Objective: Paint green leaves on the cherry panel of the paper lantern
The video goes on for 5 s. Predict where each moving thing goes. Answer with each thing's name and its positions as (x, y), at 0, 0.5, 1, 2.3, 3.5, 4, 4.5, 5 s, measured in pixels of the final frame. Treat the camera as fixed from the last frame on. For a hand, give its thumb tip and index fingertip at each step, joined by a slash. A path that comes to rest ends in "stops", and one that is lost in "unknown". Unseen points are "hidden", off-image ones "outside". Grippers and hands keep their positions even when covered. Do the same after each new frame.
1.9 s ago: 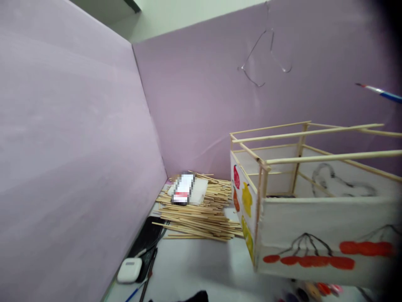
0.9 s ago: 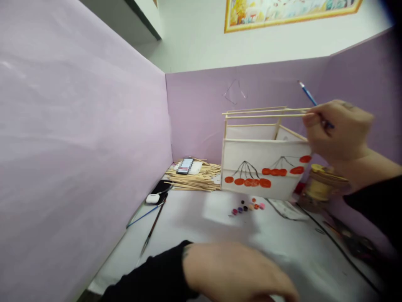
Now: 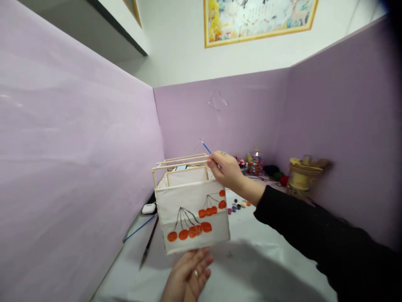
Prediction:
paper lantern with painted cherries: (192, 206) (189, 193) stops
blue paintbrush: (209, 152) (208, 158) (273, 148) (244, 213) (248, 217) (244, 214) (244, 214) (247, 218)
paint-stained tissue: (267, 196) (267, 196) (267, 196) (263, 194) (253, 202) (248, 203) (245, 203) (254, 197)
left hand: (199, 257)/(201, 248) (208, 269)/(213, 248) outside/(252, 293) (247, 218)/(248, 225) (247, 220)/(251, 227) (245, 218)/(248, 225) (244, 218)/(248, 224) (246, 220)/(251, 228)
right hand: (209, 160)/(210, 166) (207, 172)/(207, 174) (271, 178)/(259, 167) (272, 199)/(271, 201) (263, 196)/(263, 200) (258, 196)/(258, 197) (249, 206)/(247, 204) (255, 199)/(259, 205)

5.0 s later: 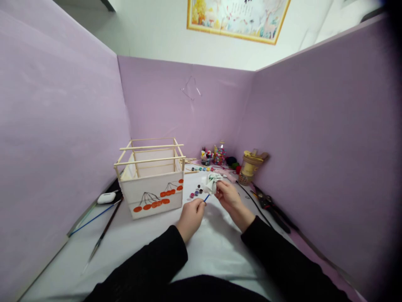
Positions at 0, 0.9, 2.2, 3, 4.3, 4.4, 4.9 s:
paint-stained tissue: (212, 182) (209, 188) hidden (213, 183) (216, 184) (215, 183) (224, 180)
left hand: (204, 202)/(207, 209) (204, 201)/(207, 207) (213, 214)/(207, 207) (211, 209)/(210, 209) (212, 207)/(207, 206) (211, 207)/(206, 206) (209, 210)/(208, 208)

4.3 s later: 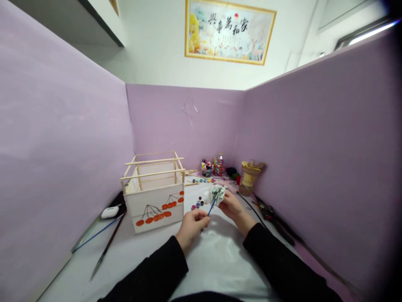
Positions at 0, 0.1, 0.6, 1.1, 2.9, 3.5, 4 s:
blue paintbrush: (210, 210) (210, 209) (211, 213) (212, 209) (206, 205) (204, 202) (208, 211)
paint-stained tissue: (215, 195) (214, 193) (223, 190) (221, 193) hidden (225, 193) (225, 193)
left hand: (213, 218)/(209, 218) (212, 218)/(208, 217) (211, 221)/(209, 219) (212, 218)/(211, 217) (207, 212)/(207, 213) (206, 210)/(206, 212) (212, 219)/(205, 216)
right hand: (217, 196)/(215, 192) (217, 195)/(214, 192) (224, 189)/(223, 185) (220, 194)/(218, 188) unknown

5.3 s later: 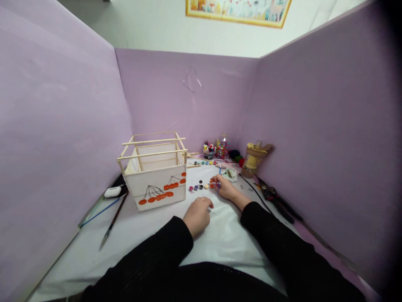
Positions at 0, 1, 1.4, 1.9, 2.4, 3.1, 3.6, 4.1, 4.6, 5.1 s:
blue paintbrush: (219, 177) (216, 186) (214, 187) (219, 188) (218, 185) (220, 182) (219, 183) (219, 182) (219, 177) (216, 180)
left hand: (203, 213)/(213, 210) (203, 205)/(210, 203) (201, 205)/(210, 205) (205, 201)/(208, 193) (209, 198)/(211, 187) (212, 198)/(213, 189) (212, 198)/(214, 187) (211, 198)/(214, 189) (197, 200)/(201, 194) (189, 196)/(193, 190)
right hand: (215, 187)/(216, 185) (216, 189)/(213, 191) (216, 192)/(212, 194) (218, 192)/(213, 193) (217, 190)/(214, 193) (217, 192)/(214, 193) (216, 191)/(212, 193) (214, 190)/(212, 193) (213, 186)/(212, 186) (213, 187)/(211, 186)

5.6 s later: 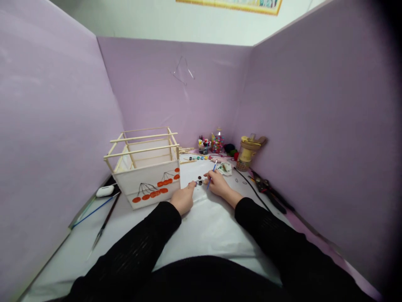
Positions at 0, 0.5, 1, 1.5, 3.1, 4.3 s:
blue paintbrush: (212, 173) (209, 176) (208, 179) (206, 180) hidden (220, 173)
strip of purple, black, orange and pink paint pots: (202, 182) (201, 183) (200, 183) (200, 184) (197, 160) (194, 165)
left hand: (189, 196)/(195, 183) (190, 197)/(197, 187) (190, 197)/(196, 187) (190, 198)/(197, 186) (187, 212)/(198, 197) (194, 205)/(200, 204)
right hand: (209, 181)/(207, 180) (210, 184)/(204, 183) (207, 185)/(205, 187) (206, 187)/(203, 188) (205, 156)/(203, 157) (213, 178)/(218, 178)

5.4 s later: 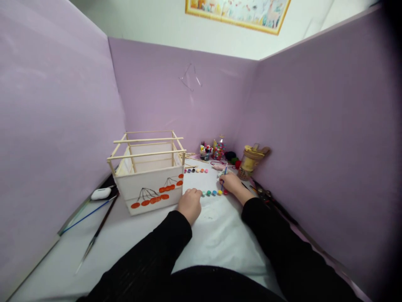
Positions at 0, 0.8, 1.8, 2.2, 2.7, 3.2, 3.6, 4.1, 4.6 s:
blue paintbrush: (224, 177) (218, 187) (213, 187) (211, 186) (213, 181) (214, 184) (215, 185) (214, 187) (211, 187)
paint-stained tissue: (223, 174) (209, 188) (205, 184) (204, 182) (203, 182) (203, 179) (204, 180) (204, 183) (201, 186)
strip of green, blue and yellow paint pots: (214, 193) (207, 194) (203, 192) (201, 187) (201, 182) (198, 186) stops
left hand: (196, 199)/(203, 196) (196, 197)/(200, 187) (199, 197)/(200, 186) (198, 185)/(195, 182) (204, 186)/(199, 183) (206, 186)/(204, 186) (207, 188)/(205, 187) (207, 191)/(205, 189) (206, 187)/(206, 193)
right hand: (222, 181)/(221, 183) (211, 193)/(210, 194) (208, 189)/(208, 189) (205, 187)/(205, 188) (207, 185)/(207, 182) (207, 188)/(203, 184) (206, 186)/(204, 187) (206, 188)/(202, 184) (204, 189)/(203, 186)

